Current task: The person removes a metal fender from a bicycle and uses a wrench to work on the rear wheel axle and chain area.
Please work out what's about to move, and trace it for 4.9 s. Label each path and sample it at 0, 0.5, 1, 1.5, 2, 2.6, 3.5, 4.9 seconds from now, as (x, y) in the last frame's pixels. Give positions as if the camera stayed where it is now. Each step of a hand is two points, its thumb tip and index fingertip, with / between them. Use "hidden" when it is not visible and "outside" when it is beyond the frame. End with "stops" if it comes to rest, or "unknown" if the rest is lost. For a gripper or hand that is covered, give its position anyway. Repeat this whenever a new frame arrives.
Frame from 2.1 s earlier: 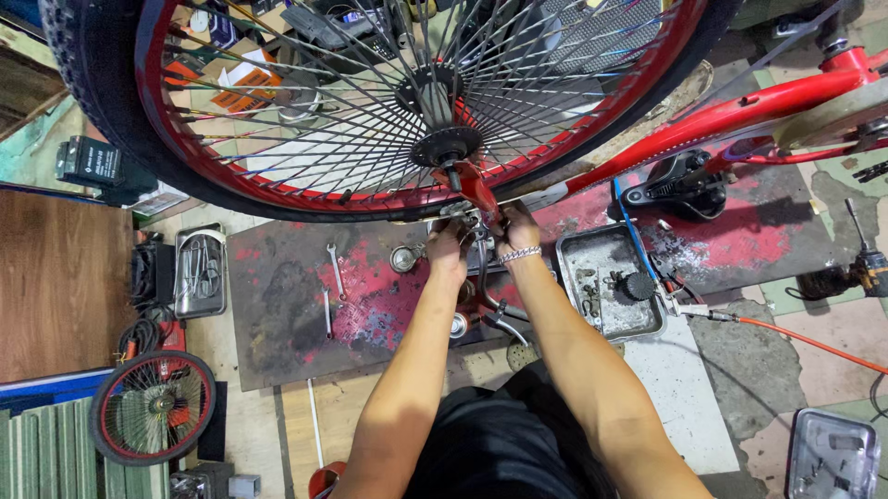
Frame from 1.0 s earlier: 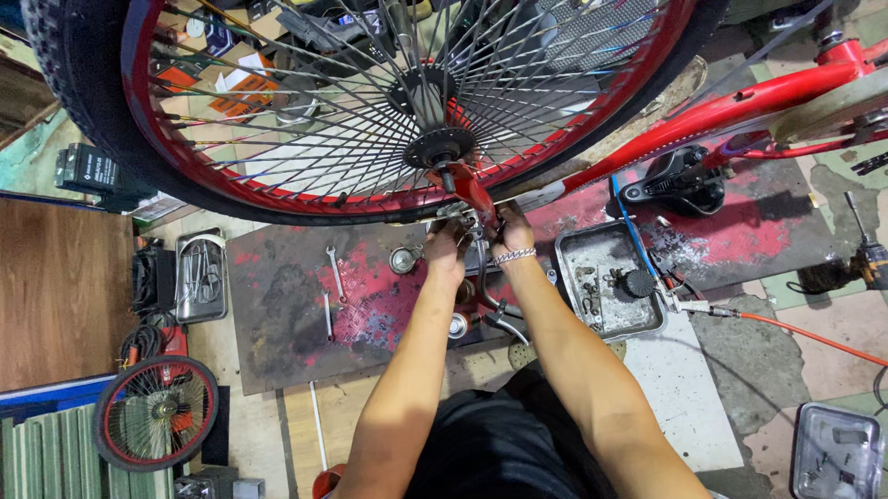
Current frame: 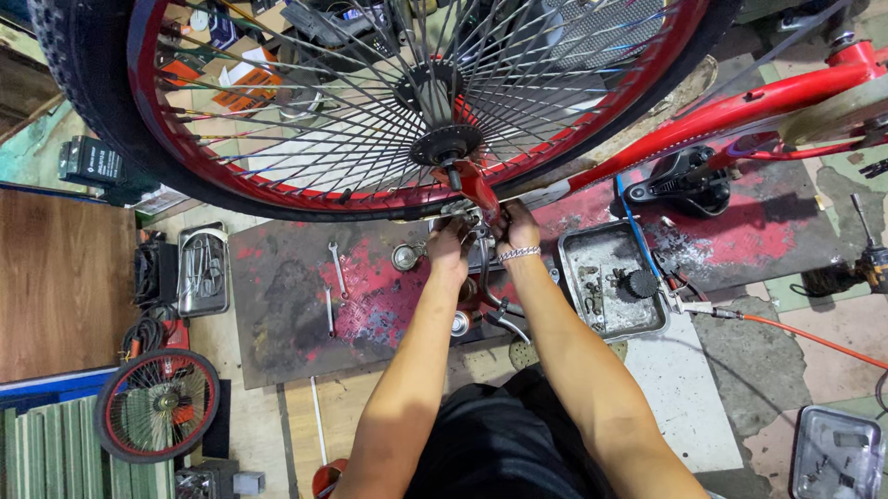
small chrome socket: hidden hidden hidden hidden hidden hidden (635, 392) (751, 469)
left hand: (459, 219)/(457, 215) (460, 219)/(456, 211) (459, 218)/(457, 210) (460, 218)/(457, 211) (459, 219)/(455, 213) (459, 220)/(455, 214) (632, 404)/(635, 399) (766, 471)/(750, 467)
right hand: (511, 201)/(510, 204) (512, 202)/(511, 203) (510, 203)/(507, 200) (513, 202)/(510, 202) (527, 197)/(512, 203) (527, 198)/(505, 197) (650, 396)/(649, 380) outside

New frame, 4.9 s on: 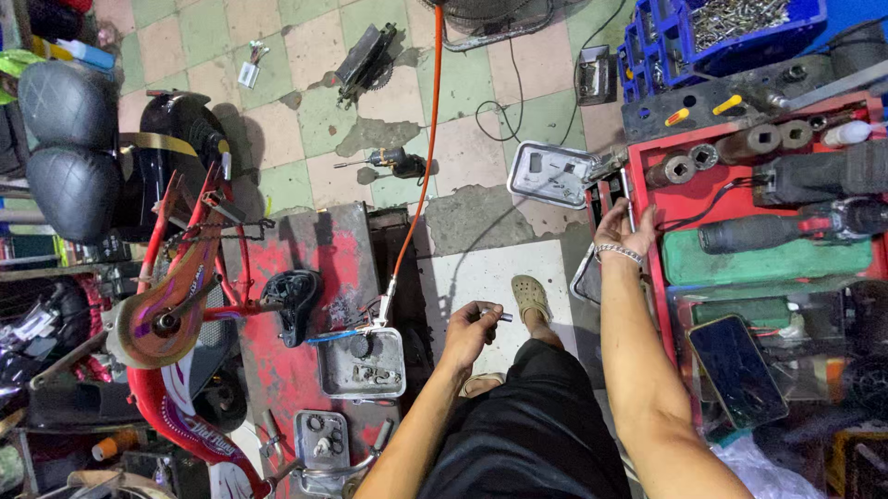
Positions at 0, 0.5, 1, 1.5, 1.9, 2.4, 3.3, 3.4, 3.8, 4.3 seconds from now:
small chrome socket: (499, 316) (500, 316) (500, 311) (468, 309) (403, 385) (357, 446) (258, 442) (250, 449) (211, 454) (188, 478)
long chrome extension bar: (627, 197) (652, 203) (669, 212) (549, 291) (458, 342) (377, 385) (254, 405) (244, 406) (213, 415) (191, 431)
left hand: (500, 307)/(500, 312) (501, 310)/(501, 314) (499, 304)/(500, 308) (457, 308)/(467, 307) (399, 385)/(409, 377) (365, 432)/(367, 424) (261, 426)/(256, 422) (252, 431)/(248, 427) (214, 442)/(210, 435) (189, 468)/(187, 458)
right hand: (658, 201)/(626, 198) (687, 209)/(662, 204) (689, 216)/(663, 225) (553, 285)/(542, 288) (449, 340)/(448, 344) (366, 384)/(376, 386) (237, 403)/(246, 404) (228, 405)/(235, 406) (205, 419)/(208, 420) (182, 433)/(187, 430)

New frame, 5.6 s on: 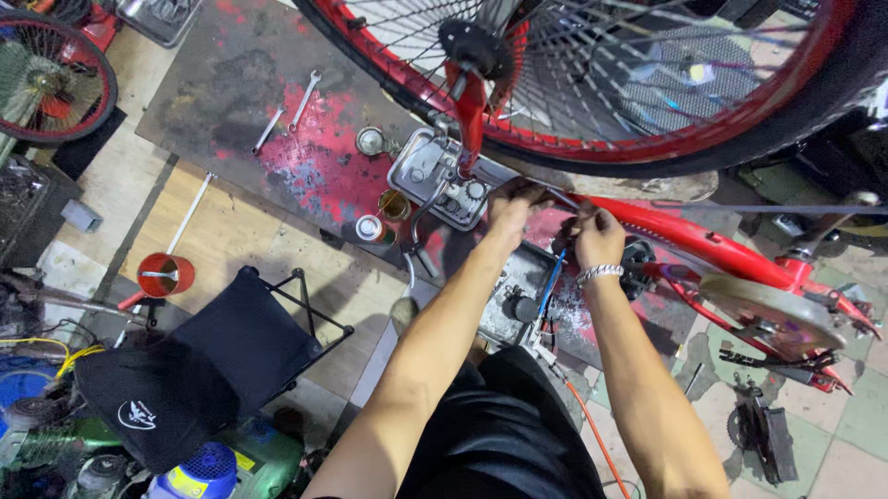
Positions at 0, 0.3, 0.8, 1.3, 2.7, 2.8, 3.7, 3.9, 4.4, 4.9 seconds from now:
small chrome socket: (534, 186) hidden hidden hidden (504, 212) (503, 236) (409, 299) (415, 312) (408, 280) hidden
long chrome extension bar: (566, 200) (561, 200) (561, 202) (563, 198) (545, 244) (547, 259) hidden hidden (446, 284) (535, 183)
left hand: (538, 185)/(538, 177) (540, 190)/(541, 180) (540, 191)/(540, 183) (548, 185)/(548, 180) (521, 219)/(522, 218) (519, 245)/(517, 240) (412, 303)/(410, 302) (424, 304)/(423, 304) (425, 277)/(421, 276) (511, 169)/(512, 164)
right hand: (590, 202)/(583, 219) (582, 204)/(577, 211) (580, 203)/(571, 215) (578, 207)/(574, 209) (570, 255)/(566, 268) (552, 272)/(554, 279) (492, 301)/(482, 291) (479, 267)/(476, 266) (448, 266)/(453, 277) (553, 198)/(547, 201)

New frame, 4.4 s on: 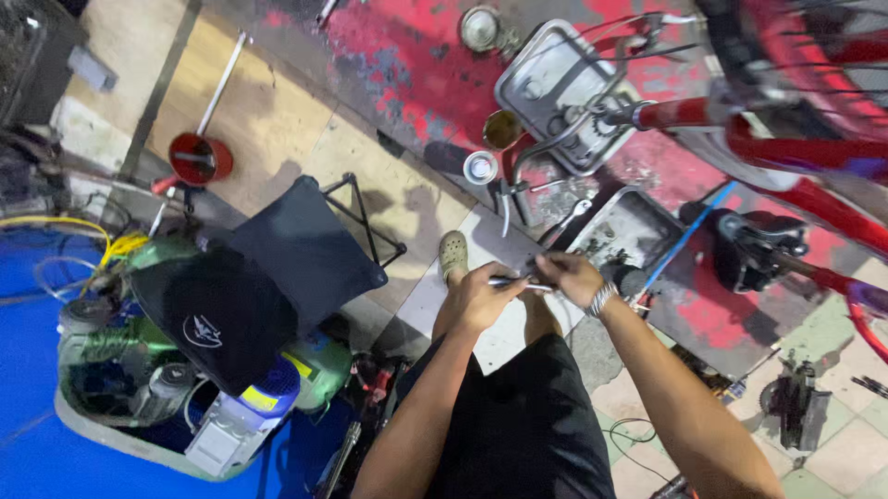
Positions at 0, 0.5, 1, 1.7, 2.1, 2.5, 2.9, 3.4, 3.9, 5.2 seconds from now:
long chrome extension bar: (541, 288) (705, 207) (708, 194) hidden hidden hidden (752, 159) (755, 149) (762, 162) hidden
left hand: (525, 284)/(517, 278) (679, 182)/(679, 172) (661, 155)/(660, 142) (705, 168)/(651, 100) (694, 176)/(656, 97) (696, 166)/(695, 147) (736, 136)/(729, 119) (733, 131)/(729, 115) (745, 154)/(743, 142) (711, 196)/(712, 185)
right hand: (542, 263)/(541, 271) (725, 235)/(714, 234) (734, 208)/(724, 201) (778, 203)/(770, 188) (779, 191)/(771, 179) (780, 180)/(772, 168) (769, 172)/(757, 171) (773, 167)/(769, 163) (777, 163)/(757, 175) (737, 209)/(732, 199)

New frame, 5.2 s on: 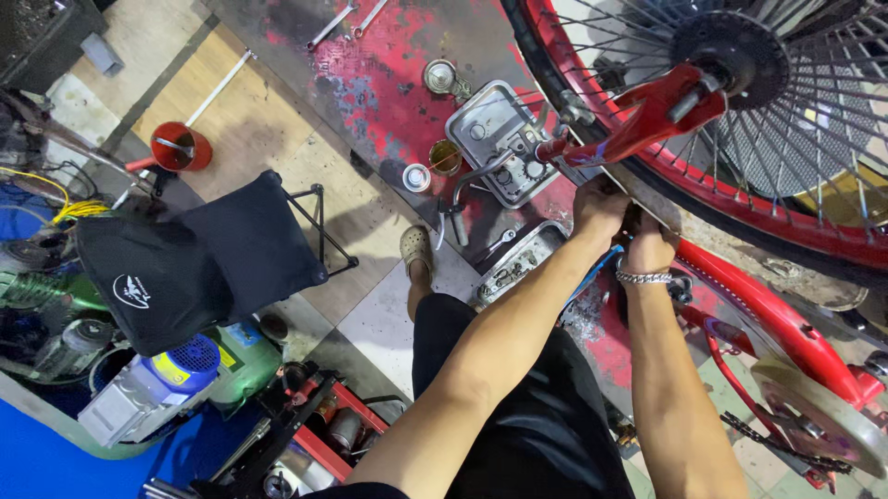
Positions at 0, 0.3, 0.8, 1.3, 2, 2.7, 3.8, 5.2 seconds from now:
left hand: (633, 194)/(634, 185) (637, 201)/(638, 192) (636, 199)/(637, 192) (633, 195)/(630, 191) (635, 201)/(634, 193) (633, 200)/(633, 191) (622, 202)/(626, 193) (583, 131)/(578, 139)
right hand: (652, 204)/(649, 197) (664, 202)/(647, 215) (666, 209)/(648, 207) (659, 207)/(644, 204) (662, 209)/(643, 212) (659, 209)/(642, 213) (658, 216)/(648, 212) (641, 222)/(638, 216)

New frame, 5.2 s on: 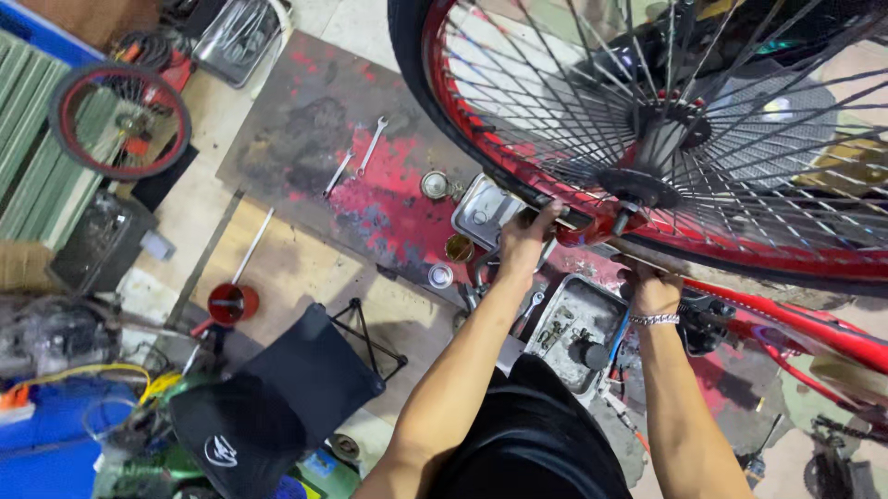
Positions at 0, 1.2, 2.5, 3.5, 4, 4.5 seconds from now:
small chrome socket: hidden hidden hidden (514, 302) (523, 304) (608, 422)
long chrome extension bar: hidden hidden (662, 298) (544, 448) outside (635, 423)
ratchet wrench: (529, 310) (529, 310) (529, 310) (529, 310) (529, 310) (584, 392)
left hand: (559, 203)/(558, 205) (562, 208)/(563, 208) (527, 249)/(529, 246) (527, 317)/(500, 311) (531, 322)/(517, 323) (630, 441)/(620, 428)
right hand: (643, 251)/(639, 246) (647, 247)/(629, 264) (650, 285)/(642, 296) (544, 435)/(541, 440) (544, 485)/(539, 491) (676, 433)/(644, 423)

